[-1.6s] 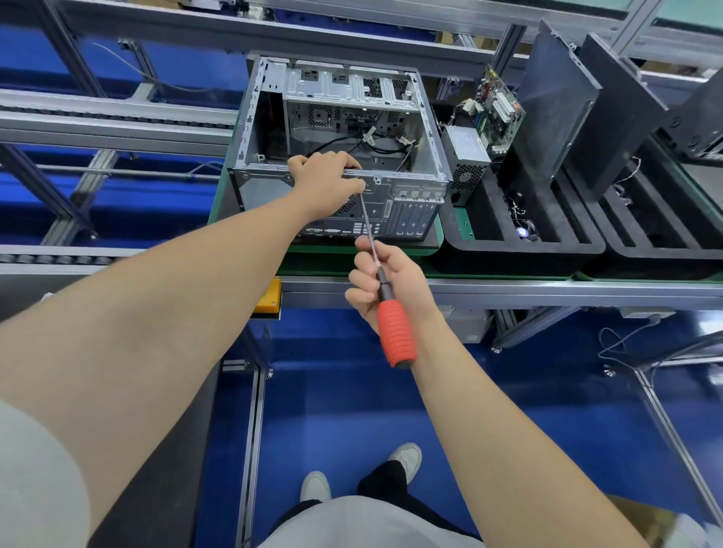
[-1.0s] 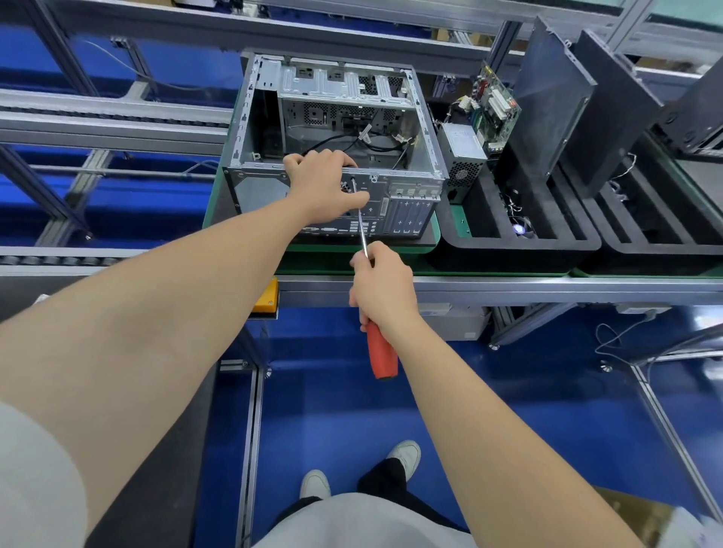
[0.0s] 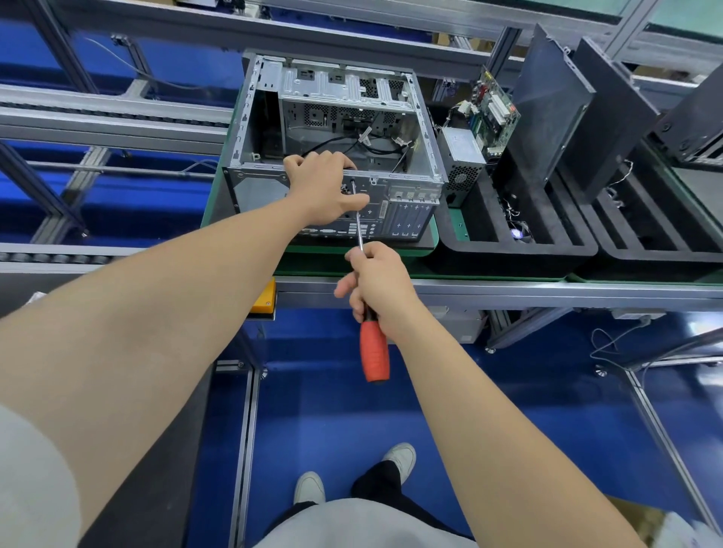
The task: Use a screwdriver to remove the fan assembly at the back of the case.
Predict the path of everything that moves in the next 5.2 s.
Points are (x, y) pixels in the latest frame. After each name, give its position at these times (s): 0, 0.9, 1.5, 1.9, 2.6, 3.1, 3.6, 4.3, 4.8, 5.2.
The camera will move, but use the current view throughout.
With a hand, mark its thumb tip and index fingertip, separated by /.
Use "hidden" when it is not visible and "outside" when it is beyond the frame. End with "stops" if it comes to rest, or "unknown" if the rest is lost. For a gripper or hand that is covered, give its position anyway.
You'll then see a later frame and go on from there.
red-handled screwdriver: (372, 333) (386, 348) (379, 324) (381, 346) (377, 330) (376, 325) (368, 329) (381, 349) (389, 363) (388, 318)
right hand: (357, 257)/(350, 261) (368, 255)/(365, 255) (360, 239)/(342, 238) (363, 255)/(363, 249) (360, 243)/(342, 240) (360, 235)/(343, 234) (359, 241)/(343, 241) unknown

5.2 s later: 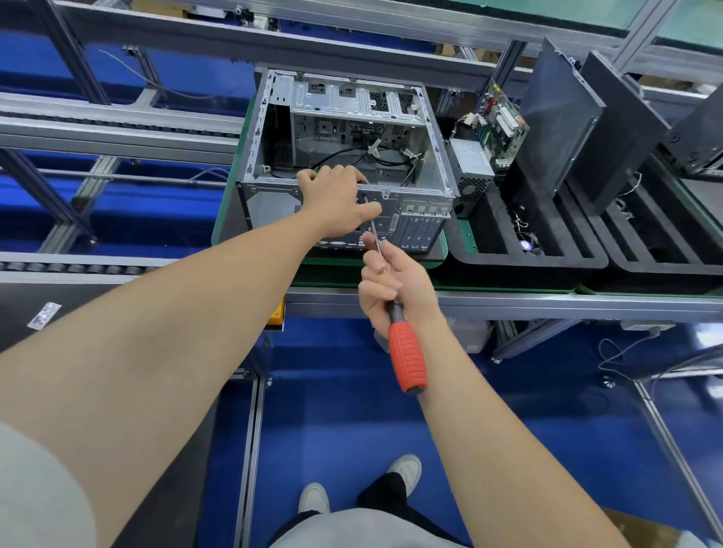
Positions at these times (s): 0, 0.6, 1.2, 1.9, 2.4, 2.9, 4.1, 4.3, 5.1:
red-handled screwdriver: (401, 334) (400, 377) (390, 345) (395, 338) (395, 364) (393, 341) (379, 362) (384, 369) (488, 318)
left hand: (375, 205)/(361, 187) (376, 209)/(361, 185) (376, 207)/(365, 185) (373, 203)/(363, 186) (382, 208)/(362, 186) (372, 202)/(362, 187) (370, 203)/(377, 204) (385, 212)/(392, 213) (488, 234)/(491, 234)
right hand: (373, 247)/(356, 244) (379, 267)/(379, 257) (373, 250)/(357, 251) (370, 245)/(358, 236) (375, 254)/(375, 256) (371, 245)/(358, 241) (365, 261)/(358, 261) (379, 266)/(370, 272) (504, 245)/(494, 250)

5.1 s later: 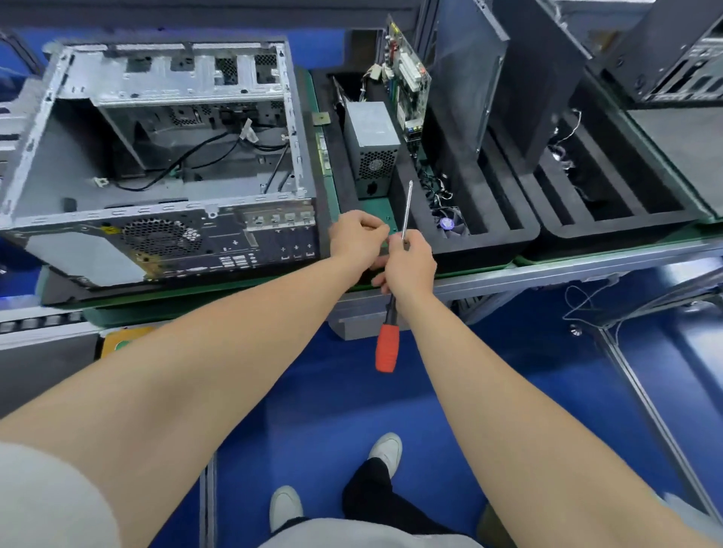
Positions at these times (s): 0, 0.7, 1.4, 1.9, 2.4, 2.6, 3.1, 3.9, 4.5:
red-handled screwdriver: (390, 331) (381, 299) (177, 343) (125, 441) (138, 444) (144, 439) (146, 439) (153, 436) (146, 435)
left hand: (383, 226)/(385, 227) (395, 177)/(407, 194) (147, 171)/(145, 128) (73, 259)/(87, 205) (103, 250)/(95, 198) (98, 245)/(94, 201) (124, 240)/(113, 196) stops
right hand: (400, 239)/(391, 246) (397, 205)/(377, 219) (143, 211)/(124, 223) (82, 316)/(66, 326) (96, 318)/(83, 327) (100, 317)/(87, 325) (100, 316)/(86, 323) (102, 315)/(88, 321) (96, 311)/(81, 319)

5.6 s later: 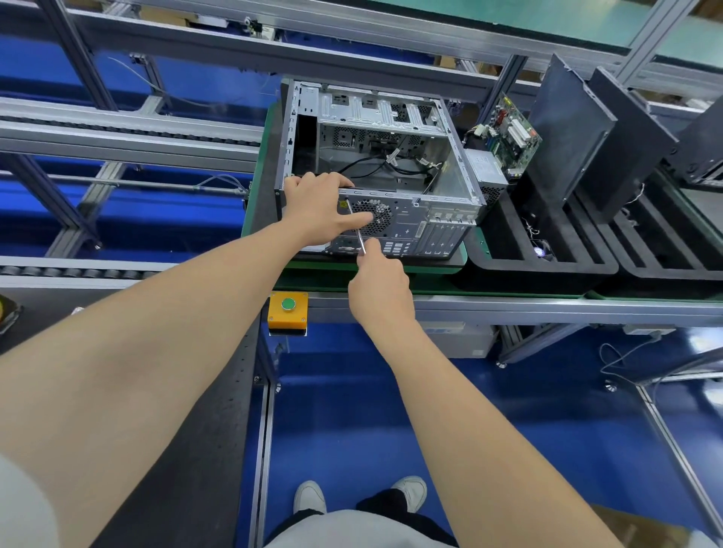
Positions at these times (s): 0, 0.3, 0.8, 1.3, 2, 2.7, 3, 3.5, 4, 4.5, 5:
red-handled screwdriver: (360, 240) (382, 322) (385, 376) (379, 331) (366, 342) (362, 372) (369, 341) (374, 390) (382, 331) (366, 359) (360, 342)
left hand: (373, 214)/(350, 189) (355, 205)/(348, 186) (364, 212)/(349, 187) (356, 208)/(349, 186) (356, 212)/(348, 187) (367, 215)/(349, 187) (355, 210)/(349, 187) (364, 214)/(349, 186) (356, 205)/(350, 187) (359, 213)/(349, 186) (355, 209)/(348, 187)
right hand: (367, 271)/(367, 263) (356, 249)/(343, 247) (361, 277)/(361, 267) (350, 253)/(336, 239) (350, 259)/(333, 257) (348, 285)/(354, 259) (349, 256)/(329, 250) (358, 283)/(362, 259) (352, 251)/(342, 240) (349, 267)/(353, 262) (350, 249)/(336, 246)

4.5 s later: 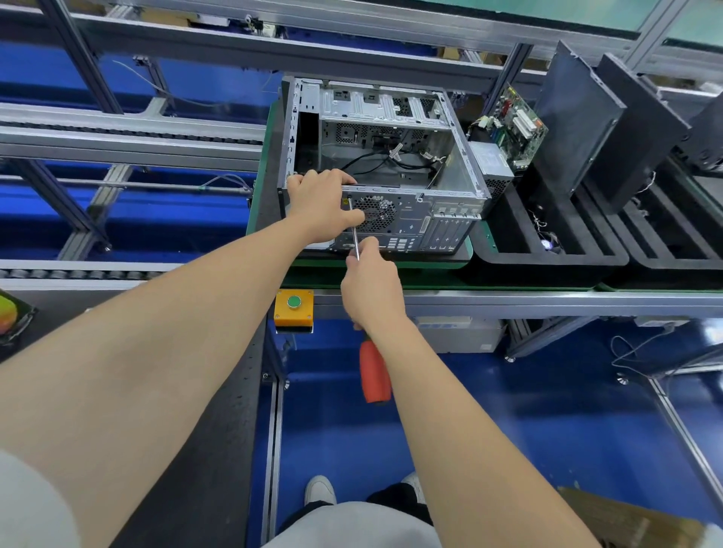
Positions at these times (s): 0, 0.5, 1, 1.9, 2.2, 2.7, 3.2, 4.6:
red-handled screwdriver: (372, 356) (365, 339) (357, 353) (360, 350) (362, 354) (370, 362) (434, 346) (527, 274)
left hand: (362, 210)/(351, 183) (358, 206)/(350, 183) (360, 209)/(344, 185) (348, 197)/(358, 207) (352, 202)/(358, 202) (361, 204)/(369, 206) (477, 223)/(487, 229) (538, 178)/(544, 189)
right hand: (353, 264)/(357, 259) (353, 246)/(339, 243) (343, 257)/(335, 258) (349, 255)/(340, 254) (347, 260)/(339, 257) (356, 266)/(346, 265) (466, 269)/(449, 281) (537, 195)/(524, 205)

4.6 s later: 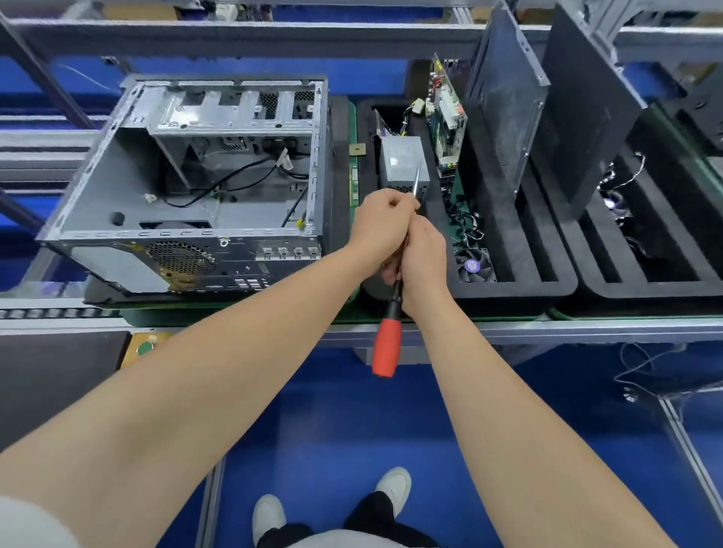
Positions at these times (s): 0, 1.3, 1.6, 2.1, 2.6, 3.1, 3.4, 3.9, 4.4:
red-handled screwdriver: (391, 327) (174, 462) (179, 448) (170, 453) (167, 455) (172, 453) (161, 450) (153, 449) (150, 451)
left hand: (408, 196)/(420, 210) (162, 288)/(156, 264) (166, 301)/(159, 252) (154, 304)/(168, 257) (180, 298)/(167, 258) (184, 296)/(167, 256) (180, 294)/(166, 256) stops
right hand: (407, 220)/(388, 234) (152, 352)/(137, 357) (165, 340)/(149, 345) (162, 340)/(147, 345) (159, 343)/(143, 347) (164, 341)/(149, 345) (153, 339)/(139, 336) (158, 333)/(150, 336) (152, 347)/(145, 346)

